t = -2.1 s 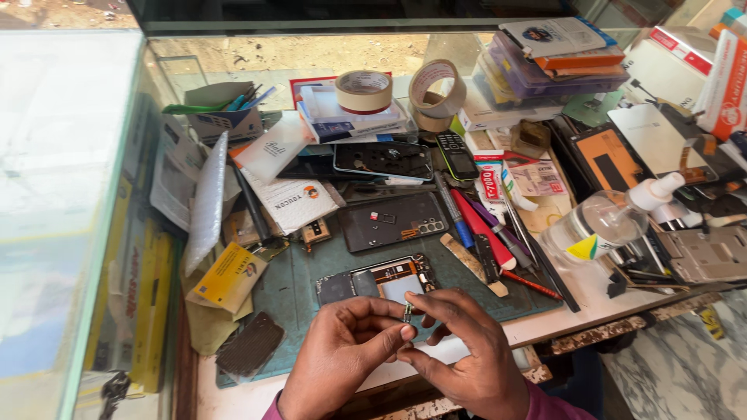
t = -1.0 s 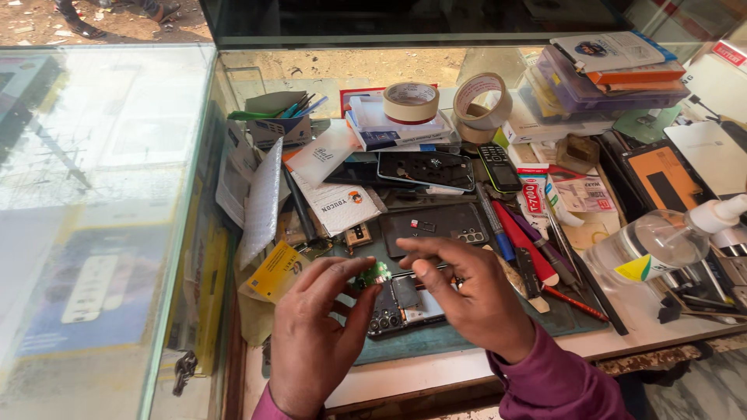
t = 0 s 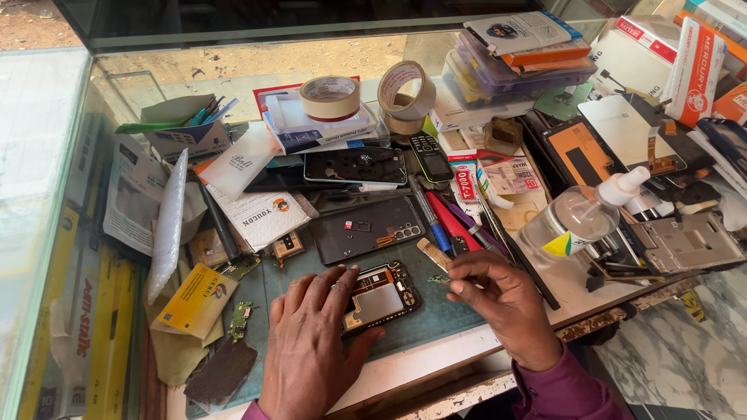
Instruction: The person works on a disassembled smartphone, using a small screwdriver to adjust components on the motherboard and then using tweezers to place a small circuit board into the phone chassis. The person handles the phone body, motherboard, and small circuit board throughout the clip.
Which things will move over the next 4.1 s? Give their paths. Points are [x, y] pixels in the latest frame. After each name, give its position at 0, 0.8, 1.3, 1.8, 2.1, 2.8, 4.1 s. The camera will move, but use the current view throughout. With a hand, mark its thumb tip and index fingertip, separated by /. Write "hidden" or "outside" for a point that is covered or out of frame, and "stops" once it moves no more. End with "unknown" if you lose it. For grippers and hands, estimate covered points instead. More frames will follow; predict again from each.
opened smartphone chassis: [364, 301] [370, 297] [378, 306] [371, 315] [375, 316] [374, 321] [378, 325]
small green circuit board: [441, 280] [441, 284] [433, 282] [438, 276] [437, 278] [420, 286] [422, 293]
left hand: [377, 335]/[352, 261] [370, 333]/[355, 253] [384, 340]/[373, 264] [388, 346]/[379, 264] [390, 348]/[382, 267] [390, 351]/[389, 270] [398, 303]/[389, 280]
right hand: [457, 286]/[452, 272] [440, 296]/[442, 270] [441, 289]/[436, 278] [453, 283]/[445, 271] [446, 292]/[444, 277] [436, 299]/[431, 282] [436, 303]/[435, 293]

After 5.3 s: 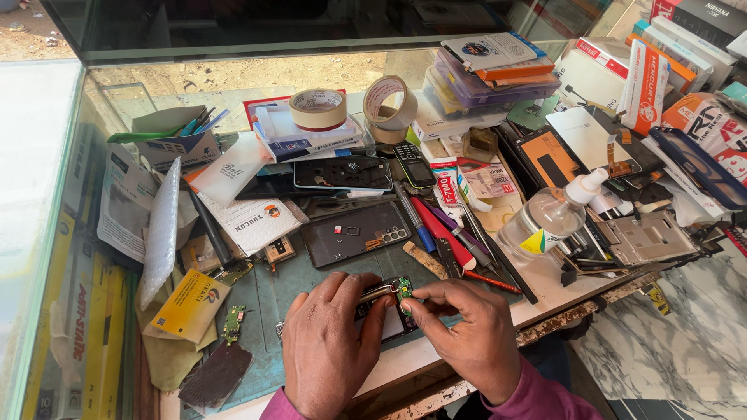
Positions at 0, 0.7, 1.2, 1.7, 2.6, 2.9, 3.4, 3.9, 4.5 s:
small green circuit board: [404, 294] [403, 293] [404, 306] [415, 310] [407, 300] [403, 296] [399, 291] [394, 285] [397, 294]
left hand: [387, 300]/[374, 283] [390, 305]/[371, 284] [389, 305]/[371, 286] [387, 302]/[369, 281] [387, 300]/[368, 282] [390, 305]/[366, 280] [397, 314]/[368, 279] [394, 313]/[365, 282] [402, 319]/[367, 287]
right hand: [409, 306]/[418, 294] [409, 309]/[417, 302] [417, 310]/[416, 293] [427, 302]/[425, 284] [413, 307]/[409, 282] [409, 305]/[403, 279] [405, 298]/[409, 267] [399, 296]/[405, 273] [406, 302]/[401, 288]

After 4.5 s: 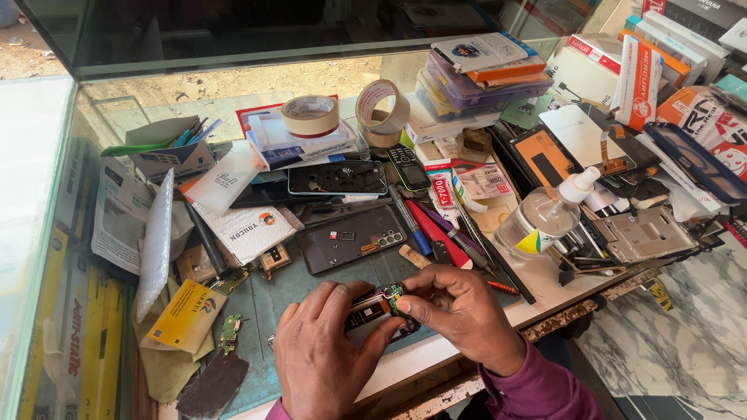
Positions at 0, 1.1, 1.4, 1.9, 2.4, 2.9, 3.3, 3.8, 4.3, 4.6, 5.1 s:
opened smartphone chassis: [364, 318] [357, 299] [356, 301] [357, 307] [355, 302] [357, 296] [359, 300] [353, 307] [356, 311] [357, 310] [359, 290]
small green circuit board: [396, 297] [365, 283] [363, 287] [364, 294] [360, 289] [367, 278] [365, 284] [357, 294] [355, 303] [357, 300] [364, 262]
left hand: [401, 323]/[364, 291] [344, 287]/[348, 270] [342, 296]/[345, 274] [345, 307]/[339, 289] [345, 301]/[342, 279] [343, 292]/[350, 269] [339, 293]/[347, 275] [337, 314]/[346, 283] [344, 309]/[345, 293] [342, 305]/[345, 292] [345, 277]/[345, 250]
right hand: [404, 305]/[400, 291] [379, 292]/[367, 265] [376, 298]/[369, 272] [370, 308]/[364, 282] [371, 298]/[366, 273] [377, 286]/[369, 266] [376, 297]/[369, 272] [370, 303]/[367, 275] [369, 313]/[365, 288] [371, 312]/[366, 287] [377, 266]/[369, 247]

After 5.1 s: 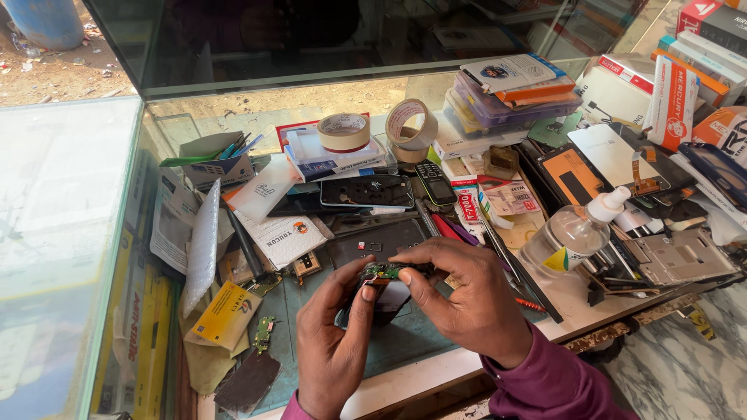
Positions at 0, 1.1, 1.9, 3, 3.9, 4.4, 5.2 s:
opened smartphone chassis: [383, 299] [402, 336] [403, 336] [406, 345] [405, 354] [410, 349] [415, 332]
small green circuit board: [389, 272] [404, 285] [402, 283] [408, 289] [407, 303] [420, 309] [426, 313]
left hand: [370, 285]/[371, 259] [388, 296]/[398, 287] [386, 294]/[395, 285] [399, 302]/[401, 288] [400, 308]/[397, 313] [402, 315]/[390, 324] [412, 321]/[405, 316]
right hand: [402, 276]/[394, 257] [422, 287]/[409, 277] [420, 286]/[412, 272] [424, 292]/[419, 273] [421, 309]/[417, 294] [425, 325]/[420, 303] [442, 332]/[426, 299]

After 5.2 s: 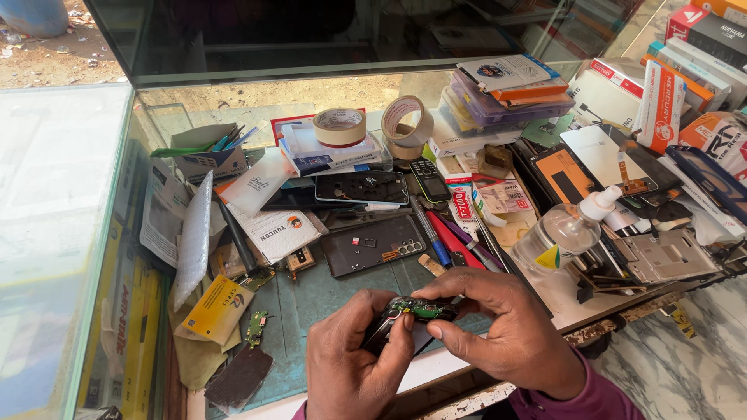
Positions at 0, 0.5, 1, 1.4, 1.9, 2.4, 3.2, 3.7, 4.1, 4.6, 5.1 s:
opened smartphone chassis: [409, 328] [402, 316] [405, 318] [407, 319] [400, 311] [406, 311] [409, 289] stops
small green circuit board: [420, 309] [409, 297] [412, 300] [414, 299] [408, 290] [412, 289] [409, 257] [410, 251] [410, 250] [404, 248] [401, 252]
left hand: [406, 317]/[399, 312] [394, 304]/[392, 296] [398, 307]/[396, 299] [399, 308]/[397, 299] [391, 299]/[389, 292] [400, 302]/[398, 291] [403, 270]/[399, 266] [405, 265]/[400, 259] [406, 266]/[401, 258] [401, 263]/[397, 258] [399, 263]/[399, 259]
right hand: [435, 327]/[419, 295] [418, 315]/[406, 282] [419, 315]/[410, 290] [419, 313]/[411, 291] [414, 309]/[406, 281] [416, 295]/[412, 281] [419, 271]/[424, 258] [419, 265]/[420, 251] [419, 267]/[421, 251] [416, 260]/[418, 244] [415, 265]/[415, 248]

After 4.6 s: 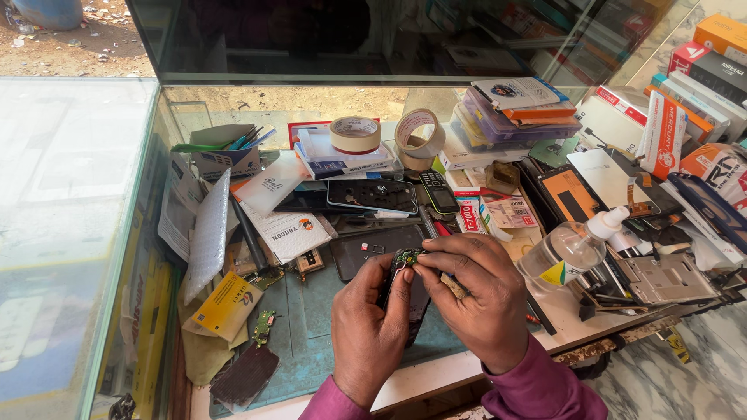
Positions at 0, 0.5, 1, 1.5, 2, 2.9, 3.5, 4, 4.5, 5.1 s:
opened smartphone chassis: [413, 294] [412, 296] [414, 296] [419, 293] [421, 294] [407, 304] [372, 333] [371, 335] [366, 335] [356, 345]
small green circuit board: [411, 257] [409, 260] [410, 258] [420, 255] [426, 259] [425, 275] [409, 324] [404, 327] [398, 328] [393, 335]
left hand: [408, 271]/[404, 266] [406, 271]/[405, 267] [404, 269]/[405, 264] [405, 263]/[411, 260] [404, 260]/[410, 268] [444, 327]/[393, 253] [378, 368]/[387, 296] [376, 372]/[387, 302] [379, 376]/[386, 294] [382, 380]/[378, 302]
right hand: [423, 269]/[426, 253] [422, 274]/[423, 257] [421, 273]/[418, 259] [428, 272]/[420, 258] [427, 273]/[431, 246] [435, 283]/[431, 268] [413, 328]/[422, 323] [403, 330]/[404, 306] [400, 329]/[402, 307] [501, 285]/[505, 263]

